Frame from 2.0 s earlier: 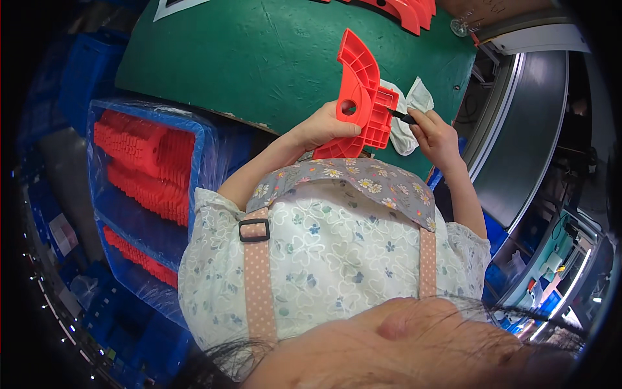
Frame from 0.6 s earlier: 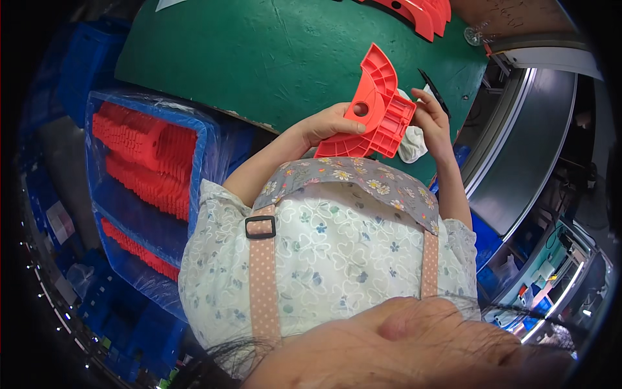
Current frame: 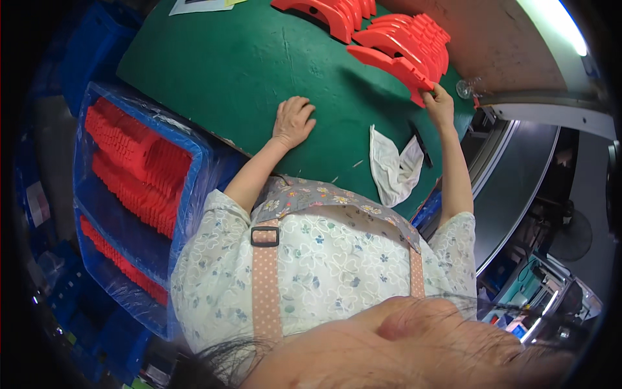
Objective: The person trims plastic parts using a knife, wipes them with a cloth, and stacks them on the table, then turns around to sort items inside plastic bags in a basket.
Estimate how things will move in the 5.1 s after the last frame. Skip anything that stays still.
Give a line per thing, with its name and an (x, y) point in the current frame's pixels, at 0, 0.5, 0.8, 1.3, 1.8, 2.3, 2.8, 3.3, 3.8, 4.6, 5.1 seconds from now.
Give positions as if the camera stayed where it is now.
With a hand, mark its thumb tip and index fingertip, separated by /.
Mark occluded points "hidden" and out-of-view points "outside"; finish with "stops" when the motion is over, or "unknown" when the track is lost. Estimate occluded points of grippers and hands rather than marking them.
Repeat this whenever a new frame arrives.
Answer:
red curved plastic part: (400, 69) (394, 66) (395, 67) (395, 67) (389, 69) (397, 54) (393, 58) (392, 70) (395, 71) stops
red curved plastic part: (397, 45) (397, 45) (397, 45) (397, 45) (397, 45) (397, 45) (397, 45) (397, 45) (397, 45) (397, 45) (410, 55)
left hand: (313, 117)/(310, 103) (312, 120)/(310, 106) (311, 117)/(310, 104) (312, 117)/(311, 105) (302, 143)/(300, 134) (294, 150)/(292, 140) (303, 143)/(300, 126) (390, 74)/(391, 53) (390, 73)/(393, 53) (388, 70)/(393, 49) (389, 67)/(393, 49)
right hand: (421, 92)/(423, 88) (419, 68)/(427, 72) (403, 96)/(405, 90) (391, 166)/(398, 156) (397, 100)/(413, 99) (408, 82)/(427, 78) (404, 86)/(418, 82) (420, 66)/(435, 57) (428, 63)/(436, 50) (425, 70)/(432, 66) (422, 78)/(436, 68)

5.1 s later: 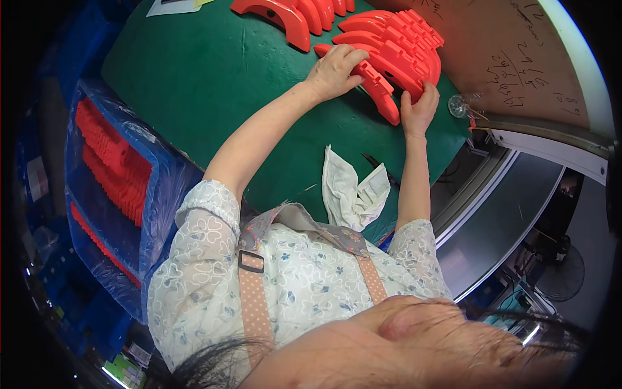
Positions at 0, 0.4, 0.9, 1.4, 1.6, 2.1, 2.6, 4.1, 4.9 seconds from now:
red curved plastic part: (371, 79) (382, 74) (393, 64) (273, 164) stops
red curved plastic part: (391, 62) (413, 59) (414, 76) (317, 115) (295, 141) (265, 155) (267, 154) (252, 191) (250, 193)
black trimming knife: (379, 167) (379, 167) (379, 167) (379, 167) (379, 167) (379, 167) (379, 167) (300, 225) (295, 222)
left hand: (358, 78)/(364, 56) (366, 72)/(371, 48) (378, 66)/(376, 36) (311, 144)/(329, 92) (281, 163)/(305, 113) (264, 187)/(257, 113) (265, 188)/(259, 114) (235, 216)/(267, 152) (238, 218)/(269, 154)
right hand: (405, 91)/(423, 80) (433, 94)/(443, 87) (435, 115)/(423, 102) (352, 146)/(336, 143) (327, 165)/(315, 161) (290, 175)/(291, 172) (292, 176)/(290, 171) (315, 233)/(312, 215) (310, 230)/(308, 213)

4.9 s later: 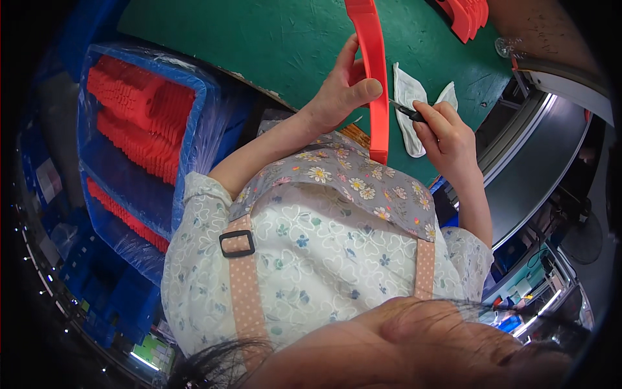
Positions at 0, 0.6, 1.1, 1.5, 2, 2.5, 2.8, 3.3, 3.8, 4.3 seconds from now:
red curved plastic part: (375, 70) (372, 69) (377, 64) (372, 65) (374, 70) (376, 75) (376, 77) (368, 70) (361, 63) (441, 4)
black trimming knife: (409, 113) (440, 86) (443, 102) (443, 102) (435, 92) (412, 120) (407, 121) (405, 116) (424, 85) (428, 103)
right hand: (419, 127)/(417, 108) (439, 92)/(440, 82) (390, 101)/(392, 108) (403, 88)/(400, 90) (438, 95)/(442, 92) (414, 128)/(414, 113) (410, 129)/(410, 112) (409, 124)/(408, 107) (423, 88)/(426, 79) (446, 57)/(446, 58)

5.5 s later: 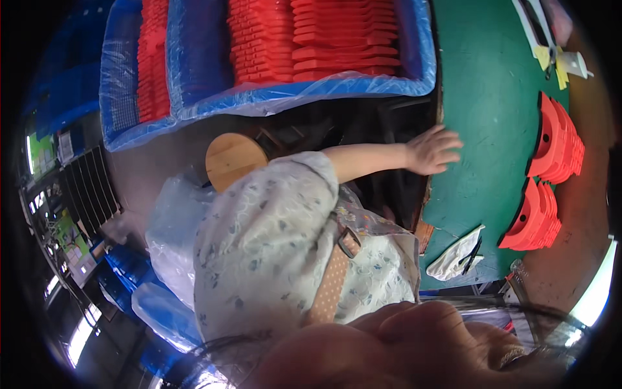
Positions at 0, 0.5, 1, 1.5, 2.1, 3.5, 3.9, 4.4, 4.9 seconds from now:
white plastic basket: hidden (414, 156) (414, 156) (422, 161) (429, 168) stops
left hand: (440, 168)/(451, 159) (323, 201)/(320, 197) (383, 178)/(386, 172) (385, 171)/(393, 165) (416, 181)/(427, 170) (393, 173)/(398, 170) (413, 168)/(414, 164) (417, 164)/(418, 165) (407, 157)/(407, 159)
right hand: (369, 238)/(369, 228) (397, 301)/(400, 299) (395, 228)/(398, 225) (420, 180)/(426, 176) (410, 200)/(411, 199) (450, 192)/(455, 191) (406, 175)/(410, 173) (427, 182)/(425, 179) (431, 166)/(440, 162)

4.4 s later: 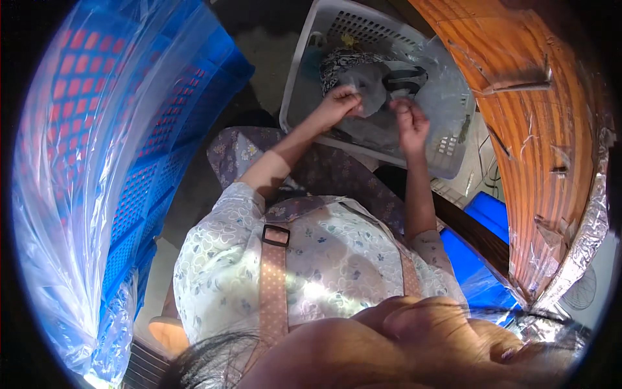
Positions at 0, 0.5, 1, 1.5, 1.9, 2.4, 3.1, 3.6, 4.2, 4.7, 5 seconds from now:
left hand: (358, 96)/(362, 97) (334, 99)/(336, 103) (369, 93)/(374, 76) (356, 75)/(360, 65) (335, 87)/(341, 70) (338, 99)/(347, 94) (339, 101)/(347, 93) (340, 98)/(346, 87) (333, 103)/(335, 90) (332, 92)/(331, 91) (335, 85)/(335, 84)
right hand: (390, 108)/(386, 106) (381, 85)/(389, 72) (380, 97)/(388, 69) (346, 91)/(344, 83) (358, 99)/(356, 85) (351, 95)/(348, 80) (365, 99)/(359, 88) (358, 102)/(354, 90) (353, 116)/(348, 108) (361, 115)/(361, 114) (382, 96)/(380, 95)

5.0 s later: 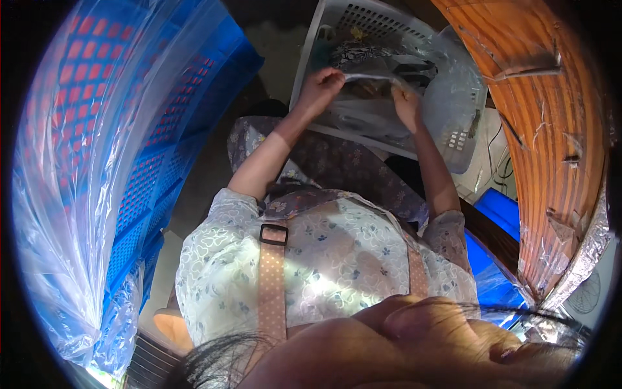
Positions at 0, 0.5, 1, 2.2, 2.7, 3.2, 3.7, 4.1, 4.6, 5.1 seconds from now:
clear plastic bag with small items: (367, 102) (379, 105) (385, 95) (382, 93) (379, 97) (380, 104) (378, 108) (378, 102) (377, 110) (375, 116)
left hand: (344, 77)/(344, 77) (363, 77)/(366, 80) (357, 70)/(356, 63) (357, 62)/(339, 45) (374, 84)/(363, 64) (371, 67)/(387, 75) (359, 80)/(362, 67) (358, 71)/(363, 78) (349, 69)/(365, 72) (354, 82)/(370, 86)
right hand: (391, 89)/(389, 88) (357, 100)/(355, 96) (385, 90)/(377, 82) (412, 103)/(405, 90) (352, 127)/(355, 126) (356, 93)/(353, 80) (381, 96)/(379, 85) (387, 93)/(387, 82) (371, 122)/(365, 113) (369, 137)/(364, 122)

